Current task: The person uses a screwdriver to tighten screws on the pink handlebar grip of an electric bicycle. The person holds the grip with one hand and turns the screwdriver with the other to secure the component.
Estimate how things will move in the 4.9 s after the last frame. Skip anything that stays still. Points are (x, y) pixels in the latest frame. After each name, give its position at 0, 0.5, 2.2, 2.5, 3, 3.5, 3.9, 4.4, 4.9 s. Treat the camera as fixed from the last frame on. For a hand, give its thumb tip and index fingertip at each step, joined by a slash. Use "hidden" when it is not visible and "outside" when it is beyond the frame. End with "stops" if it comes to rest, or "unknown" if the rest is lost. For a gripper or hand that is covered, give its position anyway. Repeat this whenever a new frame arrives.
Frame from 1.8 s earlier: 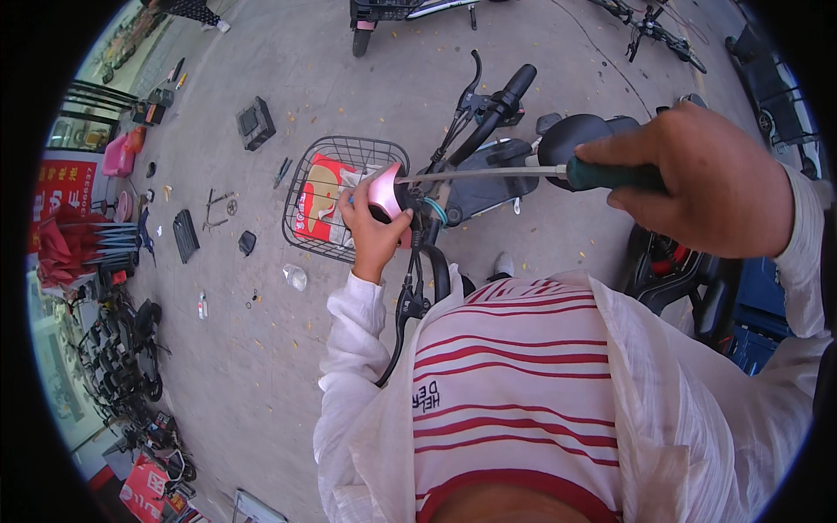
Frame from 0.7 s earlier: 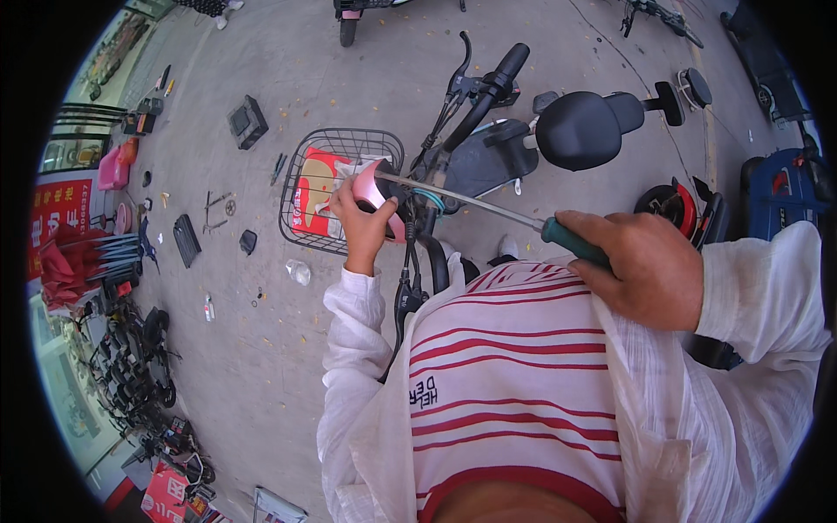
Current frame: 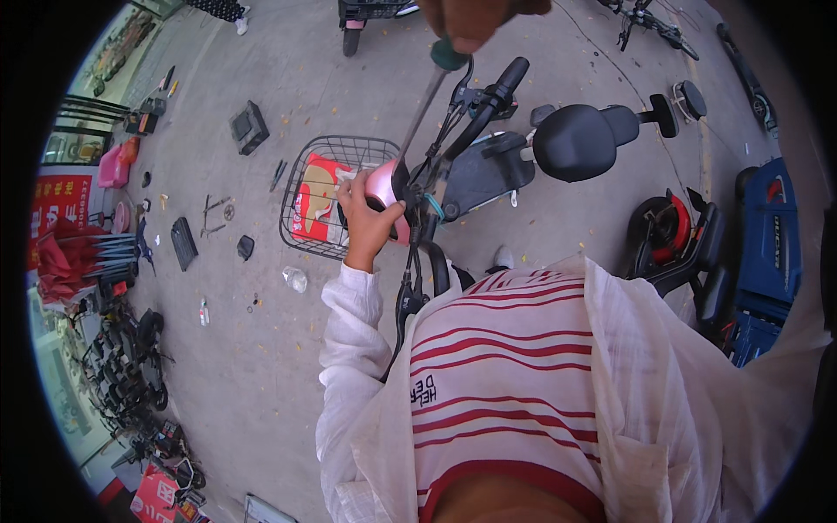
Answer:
pink and black headlight housing: (386, 187) (383, 188) (376, 191) (370, 197) (373, 187) (374, 183) (371, 182) stops
long green-handled screwdriver: (430, 92) (488, 138) (479, 266) (297, 274) stops
left hand: (400, 206)/(369, 173) (396, 204)/(365, 173) (383, 201)/(349, 184) (382, 200)/(346, 190) (369, 185)/(349, 184) (386, 219)/(366, 194) (372, 196)/(364, 195) (378, 210)/(357, 203) (363, 180)/(352, 191)
right hand: (556, 111)/(524, 84) (591, 135)/(553, 102) (498, 272)/(498, 263) (451, 213)/(461, 204) (385, 236)/(393, 209) (388, 208)/(394, 201) (382, 189)/(388, 192) (382, 192)/(398, 198) (313, 105)/(323, 85)

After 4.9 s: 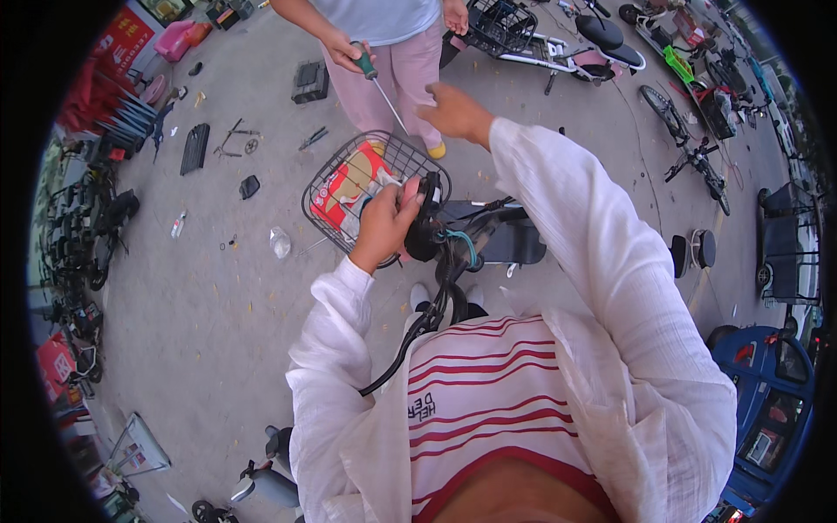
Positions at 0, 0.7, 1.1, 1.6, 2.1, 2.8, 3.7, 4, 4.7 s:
pink and black headlight housing: (420, 203) (415, 223) (417, 223) (418, 223) (417, 224) (418, 229) (410, 230) (411, 230) (415, 224)
green screwdriver with taped handle: (377, 82) (490, 160) (522, 243) (496, 254) (489, 274) (456, 303) (454, 327) (460, 314) (458, 182)
left hand: (421, 200)/(403, 203) (420, 175)/(405, 192) (420, 170)/(410, 193) (418, 169)/(410, 192) (416, 169)/(410, 190) (425, 176)/(407, 196) (395, 182)/(398, 199) (394, 190)/(399, 201) (422, 232)/(406, 233)
right hand: (413, 106)/(427, 92) (484, 153)/(483, 149) (515, 242)/(517, 223) (489, 259)/(492, 238) (488, 283)/(479, 267) (457, 311)/(445, 298) (475, 330)/(453, 321) (471, 317)/(449, 307) (423, 186)/(456, 198)

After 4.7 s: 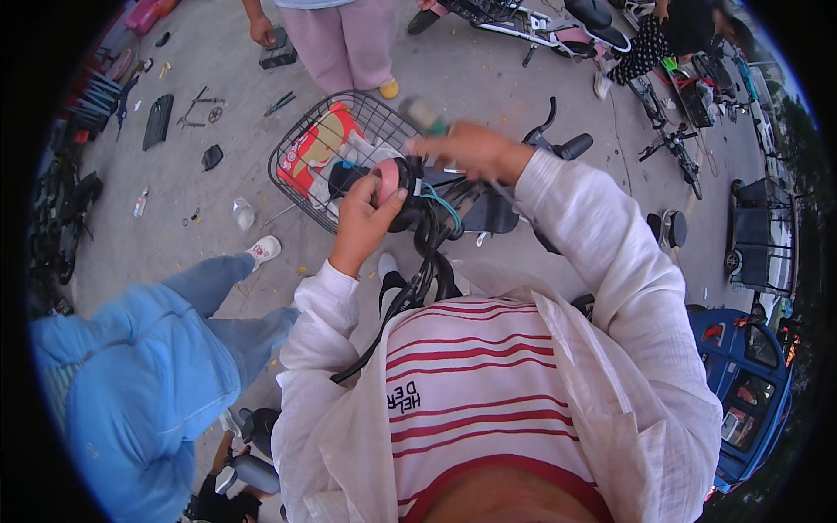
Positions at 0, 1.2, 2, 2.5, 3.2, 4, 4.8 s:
pink and black headlight housing: (395, 186) (387, 184) (392, 181) (394, 172) (389, 186) (396, 175) (378, 181)
green screwdriver with taped handle: (447, 141) (417, 212) (415, 219) (415, 218) (518, 187) (537, 245) (521, 216)
left hand: (402, 195)/(384, 196) (403, 241)/(376, 186) (400, 238)/(367, 192) (381, 193)/(382, 195) (394, 226)/(359, 163) (394, 215)/(369, 153) (379, 213)/(348, 170)
right hand: (408, 143)/(440, 159) (404, 224)/(416, 206) (410, 229)/(418, 209) (411, 230)/(416, 212) (508, 198)/(509, 185) (550, 285)/(519, 249) (533, 254)/(539, 227)

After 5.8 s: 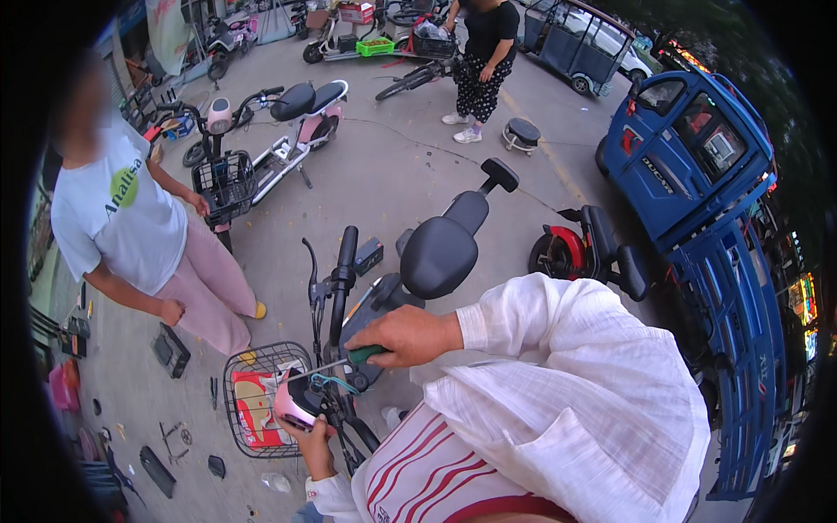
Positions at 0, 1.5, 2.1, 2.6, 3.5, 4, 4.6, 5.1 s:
green screwdriver with taped handle: (345, 360) (331, 386) (323, 386) (293, 358) (337, 357) (335, 388) stops
right hand: (378, 362)/(352, 346) (378, 382)/(336, 371) (366, 388)/(331, 374) (306, 341)/(300, 339) (368, 333)/(333, 341) (377, 379)/(342, 377) (383, 378)/(344, 382) (375, 385)/(338, 385)

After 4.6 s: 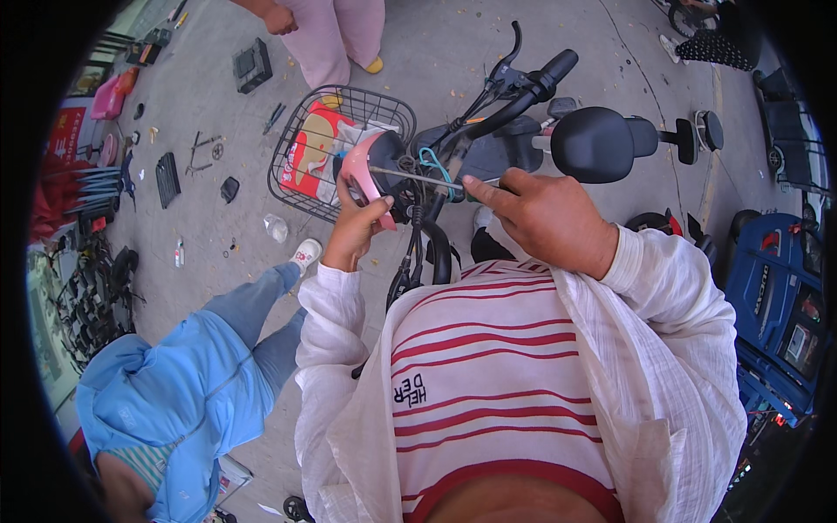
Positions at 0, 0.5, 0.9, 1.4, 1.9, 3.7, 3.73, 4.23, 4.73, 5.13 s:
green screwdriver with taped handle: (455, 186) (442, 182) (428, 156) (433, 142) (438, 133) (470, 185) (469, 185) (476, 187) (461, 189) (431, 186)
left hand: (387, 199)/(346, 173) (389, 194)/(349, 177) (389, 201)/(356, 176) (391, 199)/(359, 172) (384, 188)/(362, 168) (384, 177)/(367, 154) (384, 177)/(366, 154) (389, 181)/(362, 153) (385, 178)/(358, 153) (382, 171)/(352, 152)
right hand: (514, 211)/(473, 182) (495, 210)/(458, 180) (489, 159)/(442, 142) (495, 136)/(442, 128) (499, 127)/(447, 118) (527, 217)/(493, 176) (526, 220)/(493, 178) (528, 227)/(498, 186) (504, 228)/(482, 182) (468, 229)/(456, 187)

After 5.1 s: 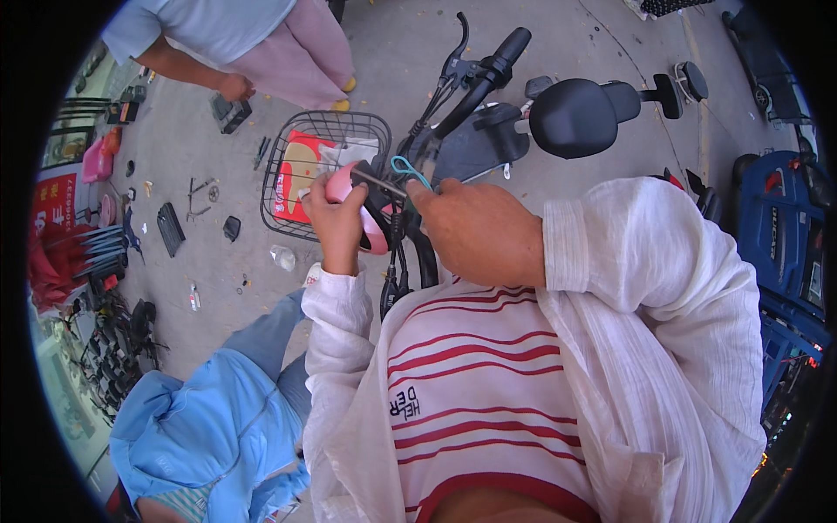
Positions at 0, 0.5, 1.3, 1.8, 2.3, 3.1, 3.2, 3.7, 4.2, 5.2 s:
green screwdriver with taped handle: (404, 195) (387, 154) (391, 143) (432, 187) (463, 178) (471, 197) (465, 202) (450, 203) stops
left hand: (362, 188)/(330, 175) (357, 192)/(339, 187) (352, 192)/(339, 189) (354, 196)/(336, 189) (371, 214)/(356, 186) (360, 210)/(333, 191) (358, 214)/(333, 190) (361, 219)/(339, 193) (369, 221)/(348, 195) (371, 215)/(341, 185)
right hand: (447, 230)/(429, 190) (417, 153)/(416, 144) (441, 134)/(424, 134) (495, 212)/(447, 177) (523, 184)/(470, 162) (522, 224)/(490, 191) (518, 224)/(485, 192) (502, 223)/(467, 192) (497, 218)/(458, 192) (498, 222)/(460, 194)

